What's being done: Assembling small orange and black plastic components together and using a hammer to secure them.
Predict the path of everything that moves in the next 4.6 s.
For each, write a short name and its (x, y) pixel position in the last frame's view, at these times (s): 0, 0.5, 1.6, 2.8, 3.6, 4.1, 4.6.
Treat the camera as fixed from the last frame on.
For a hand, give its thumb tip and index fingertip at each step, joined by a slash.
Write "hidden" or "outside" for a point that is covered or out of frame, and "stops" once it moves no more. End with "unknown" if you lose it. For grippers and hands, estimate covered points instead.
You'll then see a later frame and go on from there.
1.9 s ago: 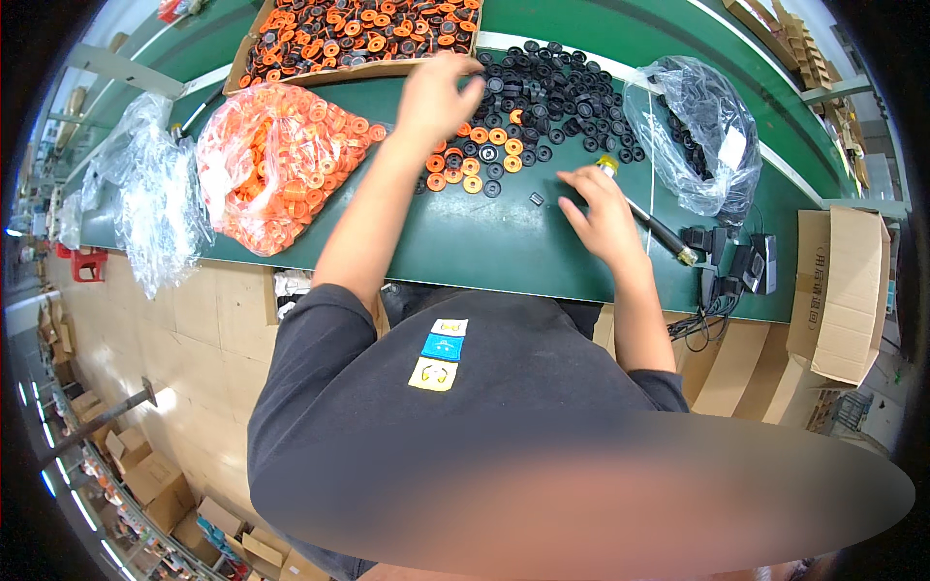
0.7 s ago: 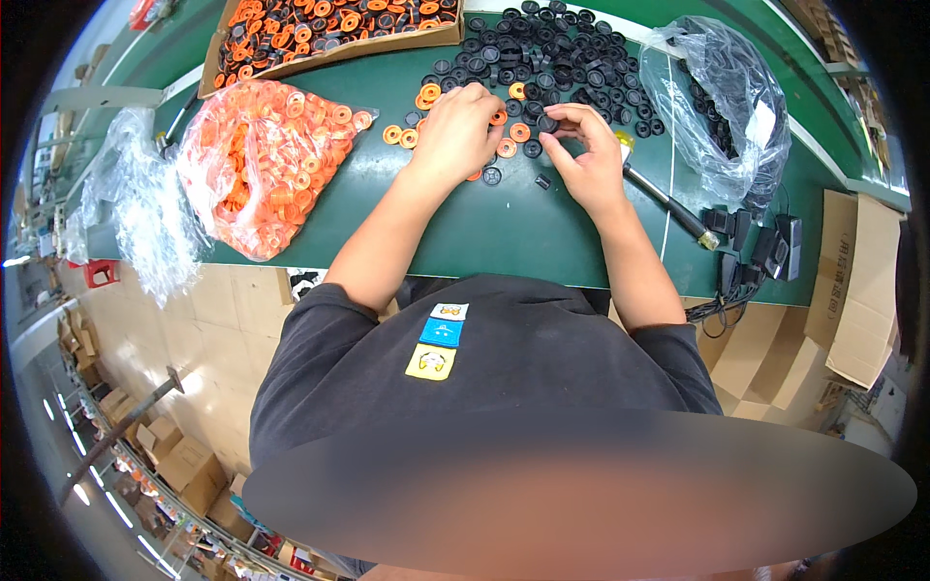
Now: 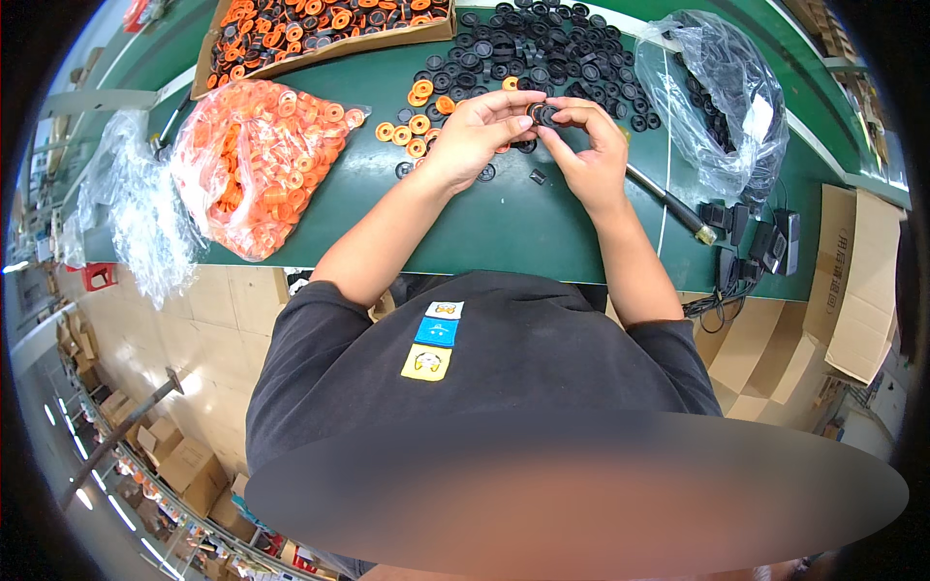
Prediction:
black plastic cap: (542, 113) (533, 107) (520, 94) hidden hidden hidden hidden
orange plastic disc: (445, 105) (445, 105) (445, 105) (445, 105) (428, 90) (534, 115) (536, 116)
black plastic cap: hidden (564, 113) (557, 118) (547, 126) (536, 126) (546, 121) (546, 117)
left hand: (529, 118)/(541, 98) (524, 109)/(533, 92) (500, 88)/(513, 87) (438, 29)/(432, 19) (435, 92)/(430, 72) (523, 114)/(537, 101) (523, 121)/(535, 102)
right hand: (543, 129)/(554, 114) (552, 125)/(560, 93) (545, 128)/(549, 100) (532, 140)/(538, 100) (530, 141)/(530, 110) (538, 132)/(543, 105) (540, 130)/(543, 102)

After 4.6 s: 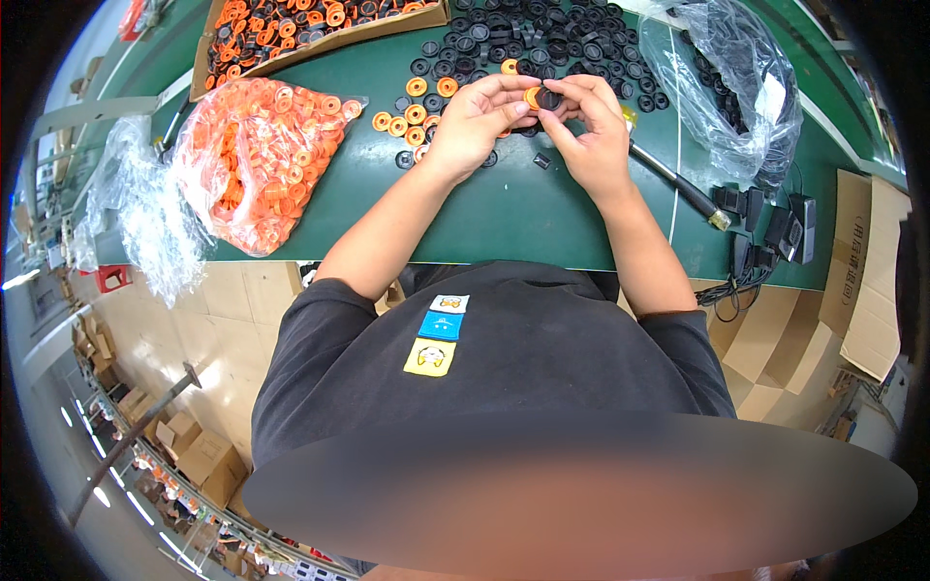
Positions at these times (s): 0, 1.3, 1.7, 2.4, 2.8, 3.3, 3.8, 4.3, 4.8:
hammer with yellow tip and black grip: (668, 174) (668, 174) (668, 174) (668, 174) (668, 174) (668, 174) (668, 174) (668, 174) (641, 227)
black plastic cap: (548, 99) (539, 107) (539, 108) (536, 108) (531, 104) (535, 102) (534, 106) (534, 88) (572, 149)
left hand: (525, 104)/(536, 83) (523, 109)/(536, 89) (522, 109)/(536, 89) (521, 109)/(531, 91) (523, 104)/(532, 89) (531, 108)/(522, 85) (530, 108)/(514, 89) (536, 109)/(532, 94) (563, 153)/(568, 142)
right hand: (542, 113)/(544, 83) (538, 121)/(535, 91) (535, 123)/(537, 93) (532, 125)/(535, 97) (531, 120)/(534, 87) (536, 112)/(533, 94) (535, 113)/(531, 102) (559, 108)/(557, 78) (637, 242)/(636, 219)

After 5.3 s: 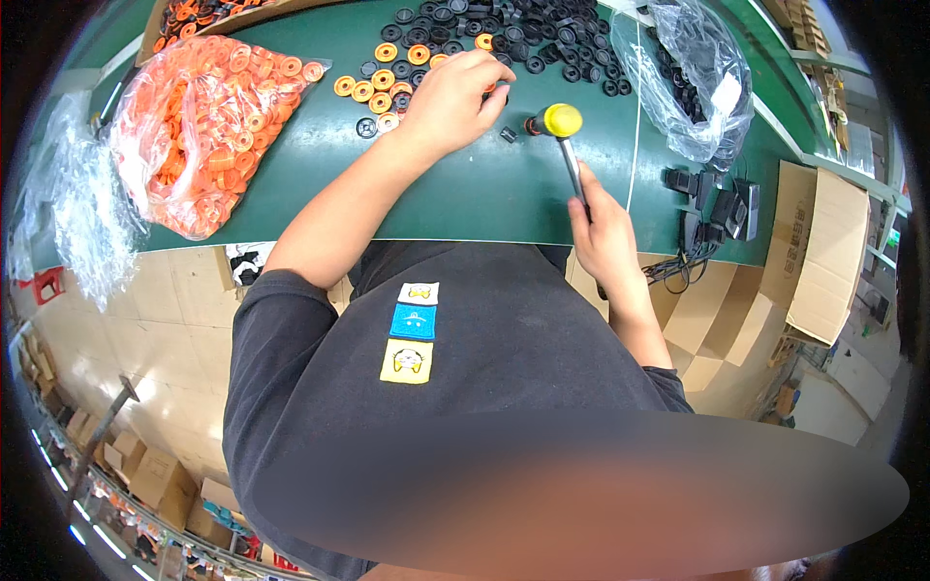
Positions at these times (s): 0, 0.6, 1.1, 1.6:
hammer with yellow tip and black grip: (580, 193) (580, 190) (581, 191) (625, 156)
black plastic cap: (532, 125) (530, 127) (528, 129) (469, 13)
left hand: (503, 87)/(506, 77) (504, 87)/(507, 76) (527, 138)/(538, 111) (470, 22)/(470, 3)
right hand: (573, 201)/(578, 162) (575, 200)/(577, 162) (575, 200)/(578, 165) (634, 167)/(638, 145)

